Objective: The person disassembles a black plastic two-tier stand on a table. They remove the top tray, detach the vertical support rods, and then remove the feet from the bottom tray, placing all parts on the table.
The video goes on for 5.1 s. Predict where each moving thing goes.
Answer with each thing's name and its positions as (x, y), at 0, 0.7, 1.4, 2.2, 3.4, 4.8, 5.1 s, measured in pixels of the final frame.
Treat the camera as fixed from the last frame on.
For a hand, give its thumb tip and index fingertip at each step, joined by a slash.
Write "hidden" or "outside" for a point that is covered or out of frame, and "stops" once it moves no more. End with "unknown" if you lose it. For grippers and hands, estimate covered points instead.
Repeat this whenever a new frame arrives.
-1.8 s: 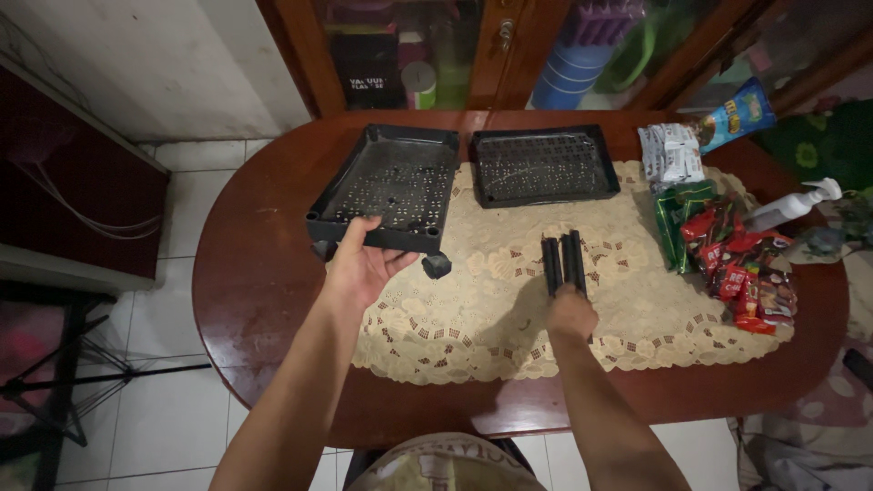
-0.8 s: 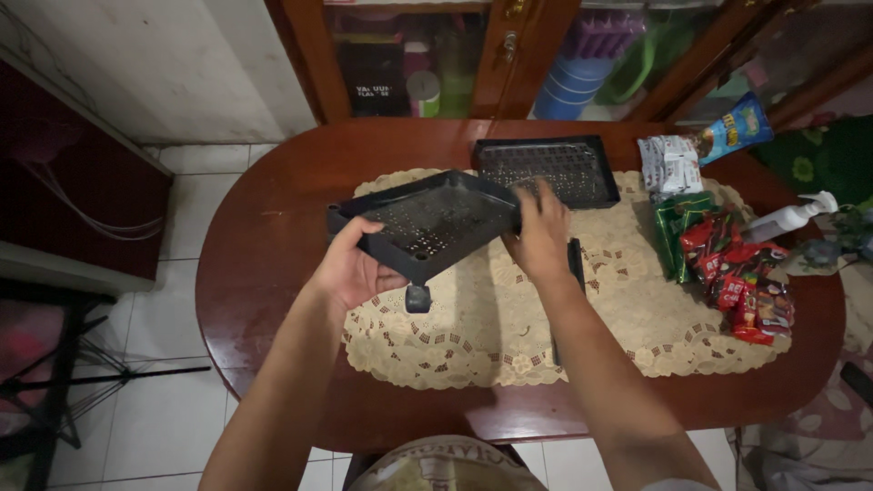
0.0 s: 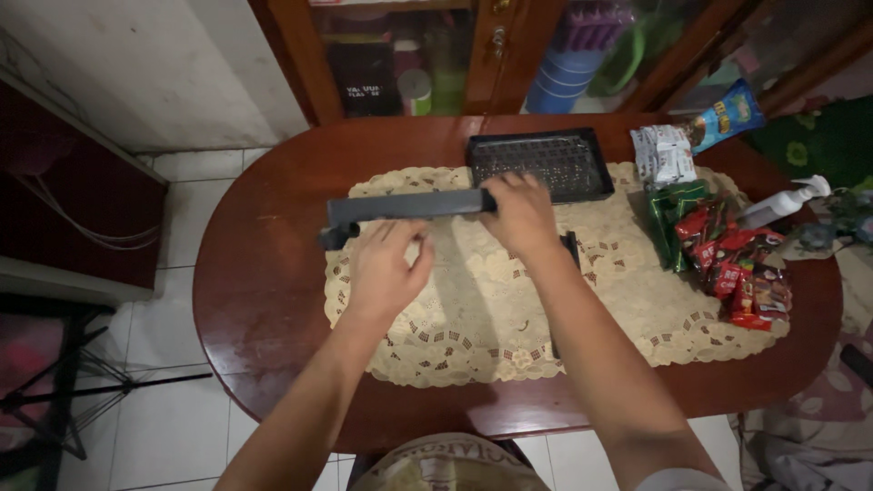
black perforated plastic tray: (409, 207) (394, 215) (394, 211) (390, 220) (381, 207) (385, 191) (397, 190)
black plastic stand foot: (488, 203) (479, 198) (483, 199) (472, 206) (507, 256) (514, 248) (513, 249)
black plastic stand foot: hidden hidden hidden hidden (455, 172) (463, 154) (481, 162)
black plastic stand foot: hidden hidden hidden hidden hidden (361, 258) (380, 256)
black plastic stand foot: (333, 237) (300, 260) (295, 280) hidden hidden hidden (322, 292)
left hand: (427, 243)/(420, 226) (419, 227)/(409, 202) (413, 224)/(398, 204) (406, 229)/(389, 213) (390, 219)/(368, 202) (380, 219)/(364, 209) (379, 222)/(372, 211)
right hand: (477, 220)/(483, 194) (455, 218)/(489, 158) (481, 189)/(493, 189) (478, 185)/(477, 197) (493, 259)/(515, 249) (499, 237)/(516, 227) (484, 182)/(488, 176)

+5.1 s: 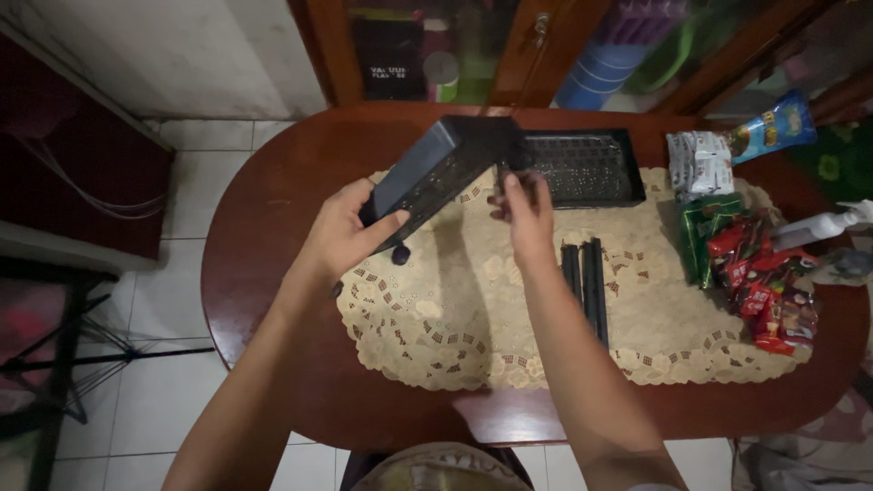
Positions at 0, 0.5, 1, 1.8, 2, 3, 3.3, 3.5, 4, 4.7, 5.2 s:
black perforated plastic tray: (423, 184) (431, 184) (423, 200) (434, 203) (435, 203) (438, 205) (439, 205) (439, 206) (437, 204) (419, 190) (431, 197)
black plastic stand foot: (516, 161) (533, 171) (503, 185) (510, 174) (511, 174) (514, 176) (514, 177) (514, 177) (500, 186) (500, 214) (506, 258)
black plastic stand foot: (400, 254) (422, 240) (460, 247) (455, 243) (458, 245) (458, 243) (457, 242) (457, 243) (456, 244) (458, 235) (458, 236)
black plastic stand foot: (337, 288) (345, 272) (382, 273) stops
left hand: (401, 218)/(393, 204) (393, 221)/(379, 204) (400, 192)/(380, 151) (450, 182)/(434, 155) (451, 182)/(433, 153) (454, 183)/(436, 155) (454, 183)/(436, 155) (454, 184)/(436, 155) (451, 184)/(434, 157) (422, 163)/(404, 135) (434, 181)/(416, 154)
right hand: (511, 179)/(514, 172) (517, 159)/(523, 166) (479, 179)/(496, 182) (487, 169)/(512, 162) (489, 167)/(511, 162) (494, 164)/(510, 168) (498, 167)/(512, 174) (499, 169)/(512, 173) (502, 163)/(496, 177) (512, 195)/(505, 204) (489, 259)/(497, 260)

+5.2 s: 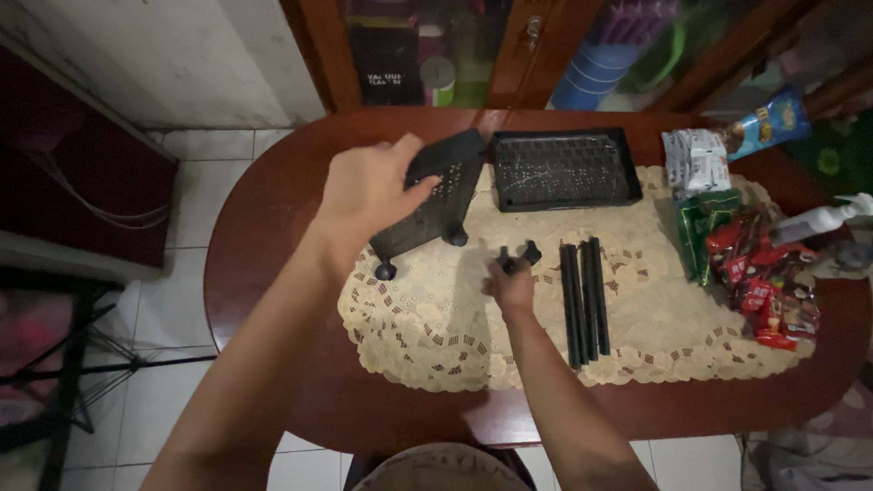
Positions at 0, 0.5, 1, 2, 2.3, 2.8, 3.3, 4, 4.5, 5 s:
black perforated plastic tray: (430, 198) (445, 205) (445, 203) (399, 185) (405, 217) (397, 216) (378, 221) (378, 229) stops
black plastic stand foot: (457, 236) (459, 238) (456, 234) (508, 210) (512, 194) (500, 196) (499, 205) (480, 215) (478, 216) (474, 230)
black plastic stand foot: (386, 270) (387, 269) (387, 268) (427, 251) (479, 236) hidden hidden hidden hidden hidden
left hand: (432, 182)/(414, 156) (455, 198)/(438, 172) (456, 199)/(438, 173) (337, 192)/(312, 161) (335, 210)/(308, 180) (406, 224)/(389, 190) (452, 207)/(424, 180) (441, 217)/(424, 194) (438, 223)/(423, 202) (435, 212)/(419, 188)
right hand: (489, 260)/(498, 261) (503, 256)/(522, 251) (497, 253)/(518, 250) (497, 198)/(506, 197) (498, 184)/(507, 183) (486, 184)/(498, 182) (484, 192)/(497, 196) (468, 204)/(481, 212) (471, 209)/(474, 212) (484, 219)/(478, 224)

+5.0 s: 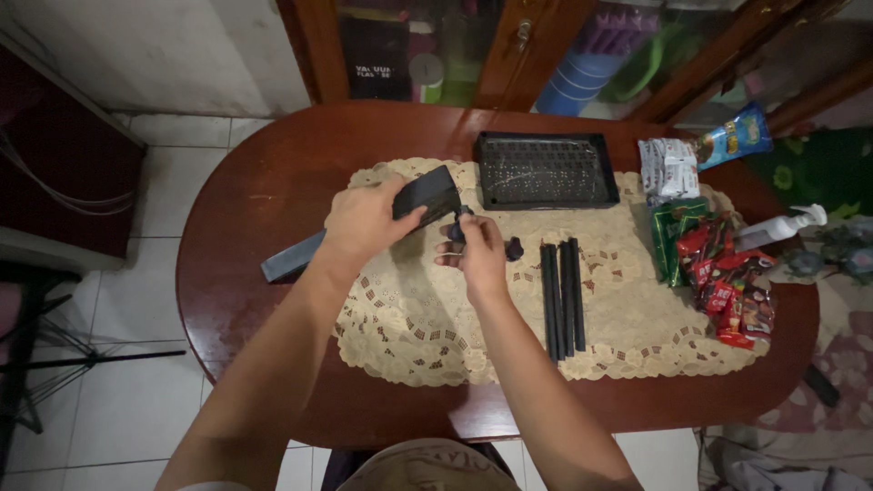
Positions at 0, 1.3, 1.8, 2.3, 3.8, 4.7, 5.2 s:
black perforated plastic tray: (368, 226) (372, 234) (371, 231) (360, 222) (406, 194) (421, 191) (419, 189)
black plastic stand foot: (458, 229) (515, 287) stops
black plastic stand foot: hidden (462, 218) (459, 212) (451, 192) (479, 184) (479, 196) (466, 196)
left hand: (420, 210)/(404, 186) (405, 219)/(382, 201) (396, 215)/(371, 199) (374, 213)/(348, 201) (413, 196)/(381, 167) (433, 200)/(405, 176) (431, 196)/(400, 175)
right hand: (468, 218)/(462, 224) (503, 289)/(518, 289) (505, 291)/(527, 290) (466, 204)/(482, 196) (458, 179)/(479, 167) (484, 174)/(468, 191) (469, 171)/(465, 188)

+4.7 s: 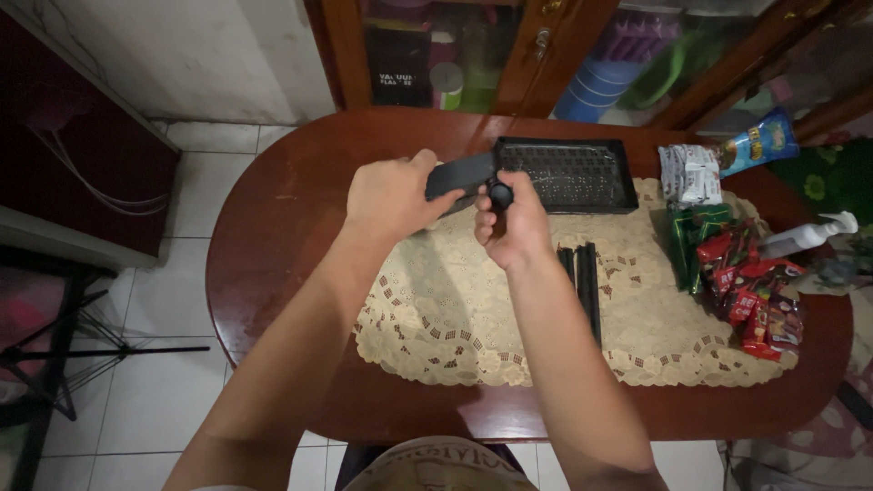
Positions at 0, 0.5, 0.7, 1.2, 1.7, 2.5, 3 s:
black perforated plastic tray: (443, 188) (441, 186) (437, 187) (436, 188) (416, 182) stops
black plastic stand foot: (499, 195) (486, 195) (494, 192) (496, 190) (486, 208) (501, 283) (501, 280)
left hand: (455, 197)/(428, 173) (453, 193)/(423, 172) (450, 193)/(418, 172) (446, 192)/(420, 170) (416, 172)/(377, 162) (411, 188)/(373, 179) (408, 189)/(369, 182)
right hand: (505, 173)/(489, 190) (490, 170)/(485, 186) (499, 169)/(486, 188) (483, 174)/(480, 189) (496, 188)/(475, 204) (485, 283)/(502, 290) (488, 282)/(513, 284)

